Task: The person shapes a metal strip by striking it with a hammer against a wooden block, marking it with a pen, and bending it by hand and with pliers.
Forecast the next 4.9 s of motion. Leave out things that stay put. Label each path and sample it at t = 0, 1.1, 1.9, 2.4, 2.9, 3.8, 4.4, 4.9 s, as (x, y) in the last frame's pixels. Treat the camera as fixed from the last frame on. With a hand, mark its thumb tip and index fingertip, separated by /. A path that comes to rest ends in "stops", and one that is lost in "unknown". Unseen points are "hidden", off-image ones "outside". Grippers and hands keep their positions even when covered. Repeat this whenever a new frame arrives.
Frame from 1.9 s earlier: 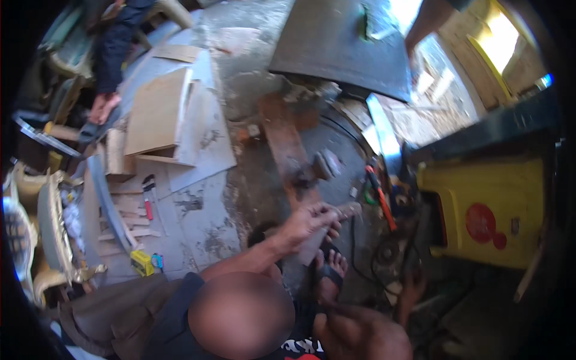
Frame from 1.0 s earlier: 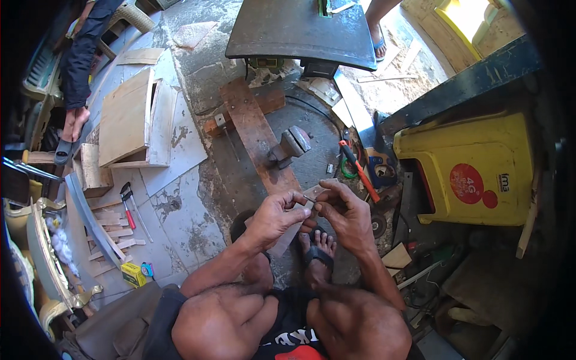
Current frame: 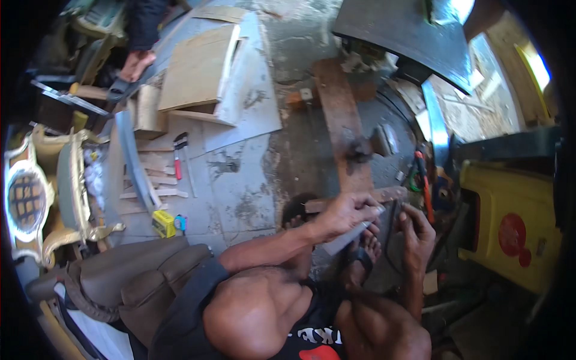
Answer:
flat notched metal strip: (349, 235) (333, 218) (340, 225) (340, 227) (349, 219) (363, 178) hidden hidden
left hand: (377, 210)/(378, 212) (350, 197)/(343, 200) (365, 205)/(359, 208) (368, 207)/(364, 212) (375, 203)/(370, 208) (369, 181)/(367, 179) (366, 174)/(364, 175) (366, 177)/(362, 180)
right hand: (403, 216)/(402, 208) (349, 248)/(347, 243) (401, 168)/(398, 170) (400, 167)/(399, 167) (399, 165)/(397, 165) (377, 173)/(374, 165) (377, 172)/(373, 162) (373, 175)/(369, 166)

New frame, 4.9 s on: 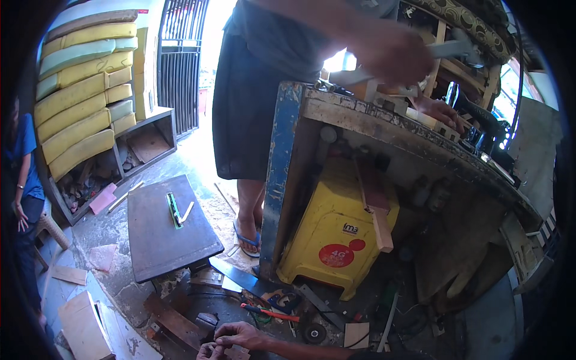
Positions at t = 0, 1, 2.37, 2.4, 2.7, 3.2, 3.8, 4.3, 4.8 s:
flat notched metal strip: hidden (219, 348) (214, 356) (214, 355) (198, 335) (203, 350) outside (225, 359) (225, 359)
small square metal piece: hidden (225, 339) (226, 348) (226, 348) (201, 307) (171, 233) stops
left hand: (217, 344)/(218, 347) (221, 346)/(216, 340) (218, 350)/(221, 349) (217, 350)/(221, 350) (188, 332)/(194, 331) (182, 326)/(188, 321) (229, 343)/(225, 334) (224, 343)/(222, 337) (224, 344)/(227, 343)
right hand: (219, 340)/(215, 338) (224, 339)/(220, 336) (228, 348)/(227, 346) (227, 348)/(226, 347) (223, 337)/(222, 338) (229, 341)/(228, 343) (229, 337)/(227, 335) stops

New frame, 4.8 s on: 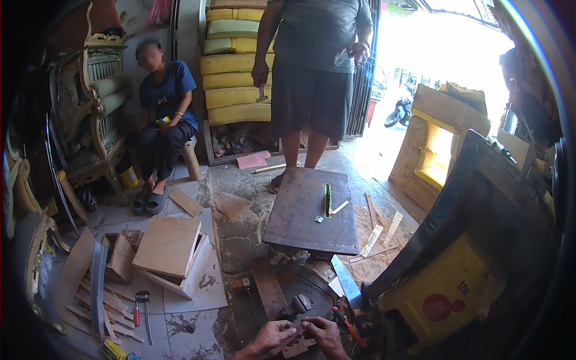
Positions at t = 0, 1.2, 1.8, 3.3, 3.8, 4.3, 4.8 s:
flat notched metal strip: (284, 342) (286, 344) (282, 344) (276, 350) (272, 351) (274, 349) (277, 347)
orange-handled claw hammer: (349, 328) (349, 328) (349, 328) (356, 357) (328, 349) (313, 355) (313, 350)
left hand: (296, 330)/(297, 331) (296, 333)/(298, 334) (290, 332)/(292, 333) (280, 342)/(277, 340) stops
right hand: (304, 324)/(303, 322) (302, 328)/(301, 325) (309, 325)/(305, 326) (357, 344)/(360, 338) (328, 358)/(334, 344) outside/(313, 343) (310, 358)/(315, 342)

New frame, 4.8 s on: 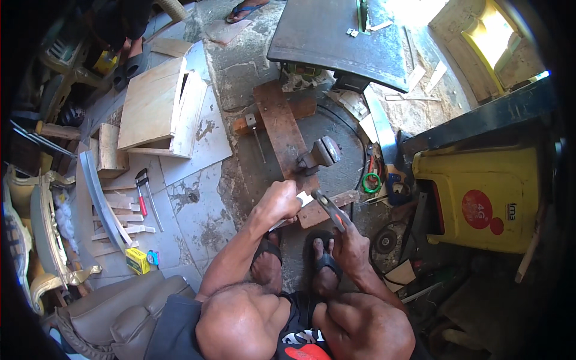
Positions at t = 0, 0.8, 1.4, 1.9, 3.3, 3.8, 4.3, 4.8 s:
flat notched metal strip: (292, 209) (289, 212) (287, 211) (278, 213) (281, 187) (286, 186) (290, 195) (292, 194)
orange-handled claw hammer: (335, 217) (337, 208) (328, 213) (365, 214) (377, 230) (383, 231) (346, 225) (325, 221)
left hand: (295, 199)/(289, 195) (296, 201)/(289, 200) (297, 201)/(290, 201) (290, 197)/(289, 195) (283, 173)/(285, 168) (283, 177)/(286, 173) (287, 187)/(286, 183) (288, 184)/(286, 189)
right hand: (331, 229)/(339, 208) (337, 222)/(341, 205) (332, 231)/(335, 215) (361, 226)/(362, 221) (373, 232)/(385, 228) (371, 246)/(381, 242) (347, 237)/(351, 223) (333, 235)/(335, 220)

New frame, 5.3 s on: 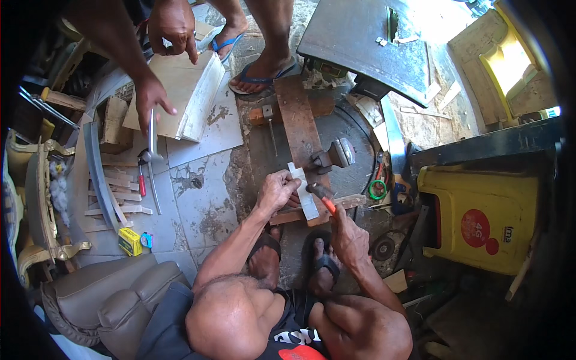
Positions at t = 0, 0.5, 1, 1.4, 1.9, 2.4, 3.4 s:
flat notched metal strip: (303, 192) (303, 191) (307, 206) (306, 206) (304, 204) (330, 221) (140, 99)
orange-handled claw hammer: (329, 206) (329, 205) (344, 212) (326, 204) (363, 211) (378, 226) (378, 226)
left hand: (298, 182)/(295, 187) (299, 181)/(296, 186) (303, 195)/(298, 200) (303, 195)/(298, 200) (300, 193)/(298, 197) (329, 210)/(328, 208) (136, 94)/(132, 106)
right hand: (334, 224)/(339, 210) (333, 221)/(338, 210) (338, 222)/(343, 210) (330, 220)/(336, 208) (360, 223)/(364, 214) (343, 234)/(343, 224) (363, 255)/(364, 248)

